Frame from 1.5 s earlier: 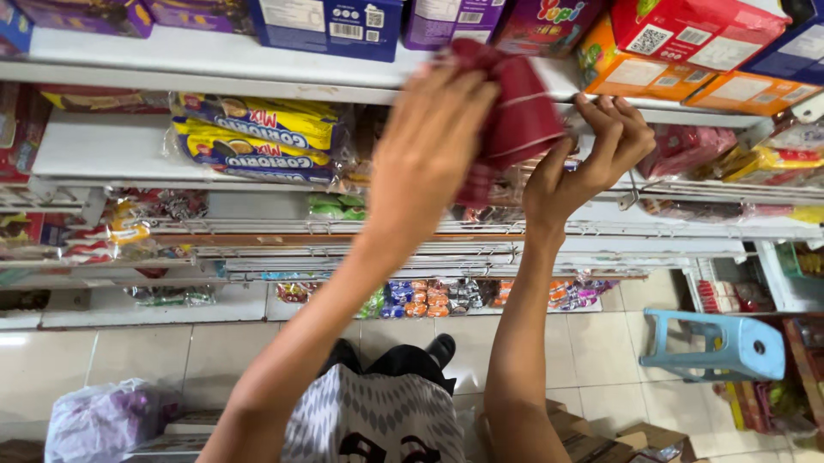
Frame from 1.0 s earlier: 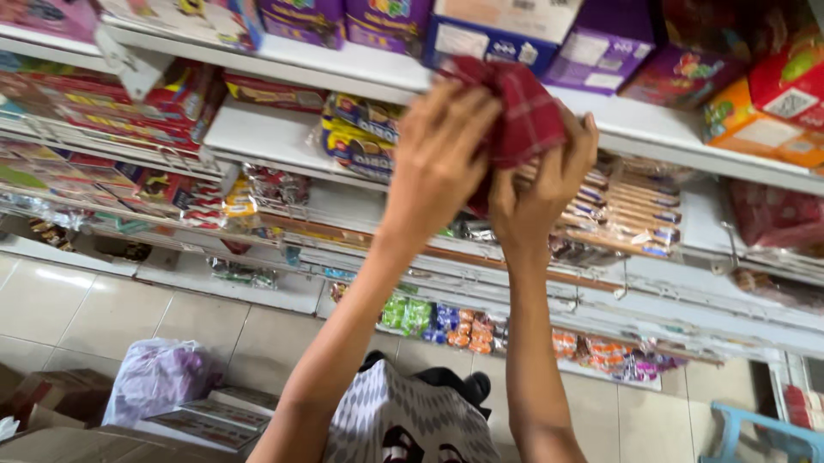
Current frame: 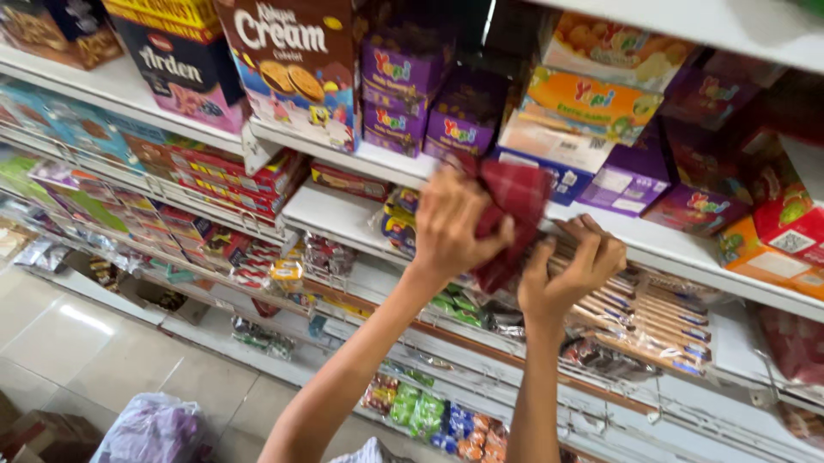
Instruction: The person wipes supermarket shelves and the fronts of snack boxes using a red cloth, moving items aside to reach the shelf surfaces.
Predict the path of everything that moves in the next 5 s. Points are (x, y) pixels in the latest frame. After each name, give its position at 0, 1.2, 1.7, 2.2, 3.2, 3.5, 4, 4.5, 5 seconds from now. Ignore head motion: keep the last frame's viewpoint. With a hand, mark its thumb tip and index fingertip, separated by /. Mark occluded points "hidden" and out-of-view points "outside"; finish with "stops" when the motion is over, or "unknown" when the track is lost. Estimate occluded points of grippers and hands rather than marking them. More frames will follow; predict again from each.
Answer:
red checked cloth: (505, 212) (295, 169) (264, 147) (249, 216) (355, 247) (328, 244) (388, 245) (363, 242) (436, 283)
left hand: (497, 209)/(470, 193) (300, 165)/(271, 158) (273, 160)/(253, 154) (261, 208)/(233, 208) (351, 243)/(346, 222) (331, 239)/(318, 219) (371, 250)/(369, 233) (352, 240)/(356, 227) (421, 286)/(410, 276)
right hand: (546, 238)/(566, 228) (514, 242)/(536, 224) (375, 201)/(376, 166) (376, 203)/(378, 168) (366, 217)/(381, 180) (345, 260)/(348, 215) (426, 313)/(432, 291) (464, 327)/(474, 306) (494, 316)/(500, 304)

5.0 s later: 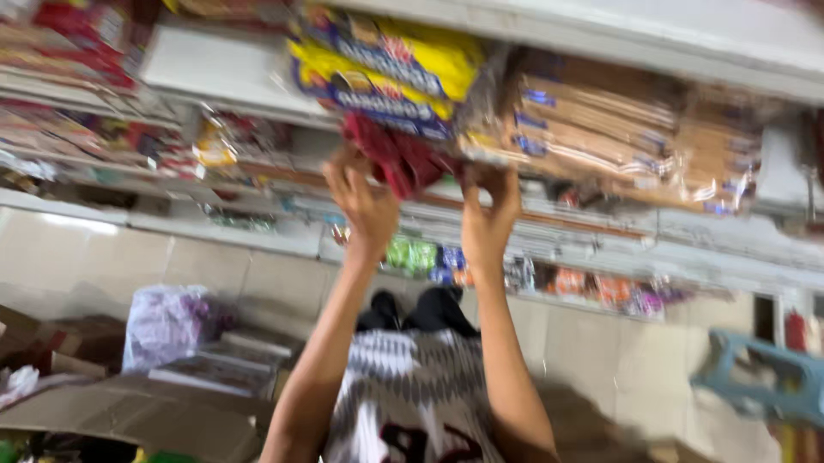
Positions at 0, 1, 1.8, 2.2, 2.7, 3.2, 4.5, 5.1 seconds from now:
red checked cloth: (397, 154) (516, 199) (743, 240) (742, 264) (819, 248) outside (809, 191) (719, 244)
left hand: (379, 162)/(360, 154) (523, 198)/(497, 174) (710, 256)/(688, 221) (726, 280)/(716, 258) (800, 275)/(758, 233) (798, 270)/(823, 237) (755, 234)/(776, 169) (726, 234)/(754, 189)
right hand: (476, 181)/(482, 165) (541, 208)/(564, 195) (757, 263)/(818, 263) (737, 286)/(794, 261) (817, 246)/outside (747, 242)/(785, 204) (781, 190)/(781, 188) (755, 242)/(733, 236)

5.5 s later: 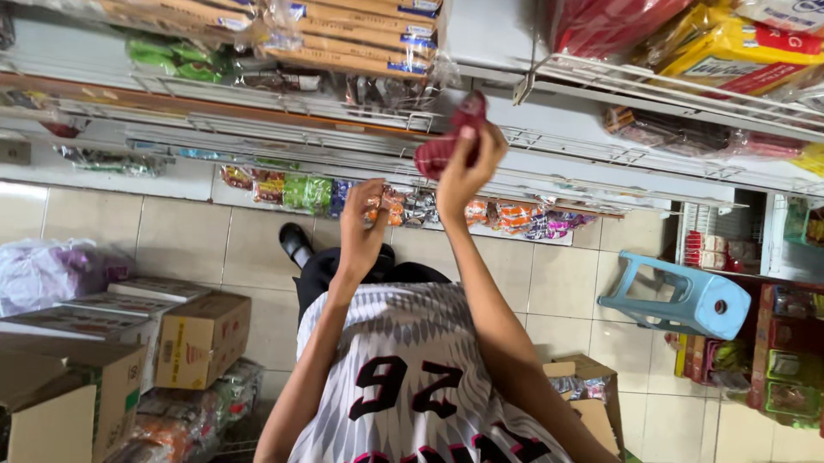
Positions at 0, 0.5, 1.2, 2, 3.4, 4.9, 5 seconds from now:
red checked cloth: (451, 139) (439, 135) (442, 132) (444, 128) (392, 140) (201, 118) (274, 119)
left hand: (385, 205)/(380, 178) (350, 147)/(336, 99) (346, 143)/(342, 105) (341, 146)/(332, 104) (313, 136)/(315, 81) (120, 104)/(110, 51) (119, 105)/(107, 51)
right hand: (469, 134)/(475, 123) (429, 152)/(450, 120) (448, 137)/(451, 125) (447, 150)/(446, 111) (407, 131)/(398, 123) (205, 123)/(227, 102) (278, 121)/(289, 108)

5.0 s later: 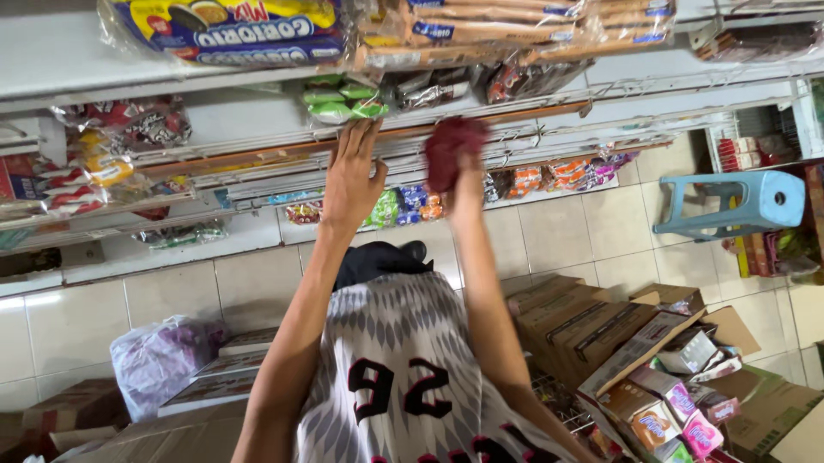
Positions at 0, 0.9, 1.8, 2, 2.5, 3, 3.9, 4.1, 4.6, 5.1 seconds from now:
red checked cloth: (453, 149) (515, 130) (394, 148) (472, 139) (391, 155) (470, 86) (448, 115) (452, 112) (439, 126) (449, 121)
left hand: (379, 161)/(378, 116) (407, 196)/(399, 150) (383, 186)/(378, 160) (388, 185)/(378, 171) (386, 185)/(378, 170) (389, 180)/(383, 168) (390, 172)/(385, 166) (390, 176)/(388, 168) (399, 187)/(389, 171) (400, 186)/(392, 165)
right hand: (463, 149)/(461, 137) (492, 118)/(510, 103) (400, 158)/(395, 141) (473, 141)/(474, 132) (399, 171)/(395, 153) (478, 127)/(470, 95) (451, 129)/(444, 112) (454, 131)/(447, 109) (432, 145)/(436, 120) (433, 155)/(444, 116)

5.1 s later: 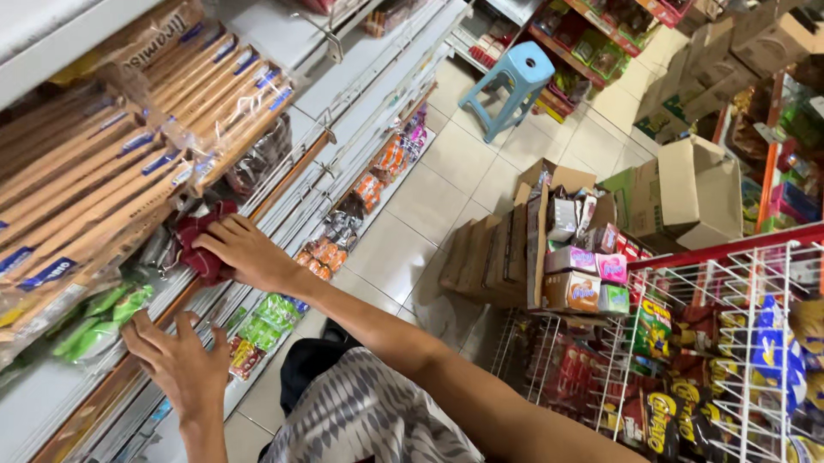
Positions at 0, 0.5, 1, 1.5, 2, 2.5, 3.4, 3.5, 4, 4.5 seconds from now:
red checked cloth: (206, 240) (216, 248) (199, 256) (195, 291) (151, 343) (148, 306) (92, 357) (89, 359) (78, 397) (2, 431)
left hand: (216, 331)/(189, 322) (194, 339)/(188, 340) (198, 341)/(189, 341) (207, 338)/(189, 324) (89, 414)/(20, 410) (135, 418)/(15, 423) (140, 411)/(51, 412) (135, 408)/(51, 414) (105, 431)/(50, 447) (19, 438)/outside
right hand: (222, 277)/(194, 244) (222, 268)/(207, 242) (208, 296)/(196, 266) (201, 314)/(188, 295) (163, 333)/(166, 315) (166, 298)/(189, 263) (105, 370)/(95, 350) (103, 370)/(88, 355) (105, 366)/(94, 354) (98, 391)/(61, 371)

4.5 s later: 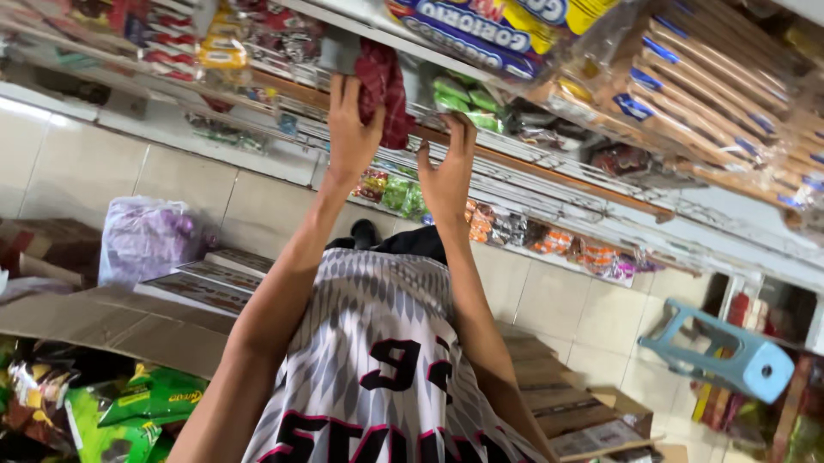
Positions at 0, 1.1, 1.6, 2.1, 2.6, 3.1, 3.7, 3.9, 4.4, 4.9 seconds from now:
red checked cloth: (384, 93) (365, 82) (373, 79) (274, 86) (383, 128) (293, 97) (293, 95) (371, 122) (386, 138) (357, 134)
left hand: (377, 104)/(364, 75) (384, 103)/(373, 70) (372, 126)/(387, 100) (280, 78)/(250, 64) (387, 130)/(363, 107) (300, 101)/(264, 82) (294, 95)/(252, 78) (370, 122)/(334, 107) (380, 119)/(362, 104) (342, 125)/(313, 121)
right hand: (423, 142)/(441, 114) (472, 138)/(501, 126) (468, 142)/(500, 128) (467, 146)/(498, 131) (466, 145)/(495, 130) (468, 146)/(499, 131) (473, 146)/(503, 131) (473, 146)/(501, 132) (662, 344)/(683, 324) (686, 388)/(700, 351)

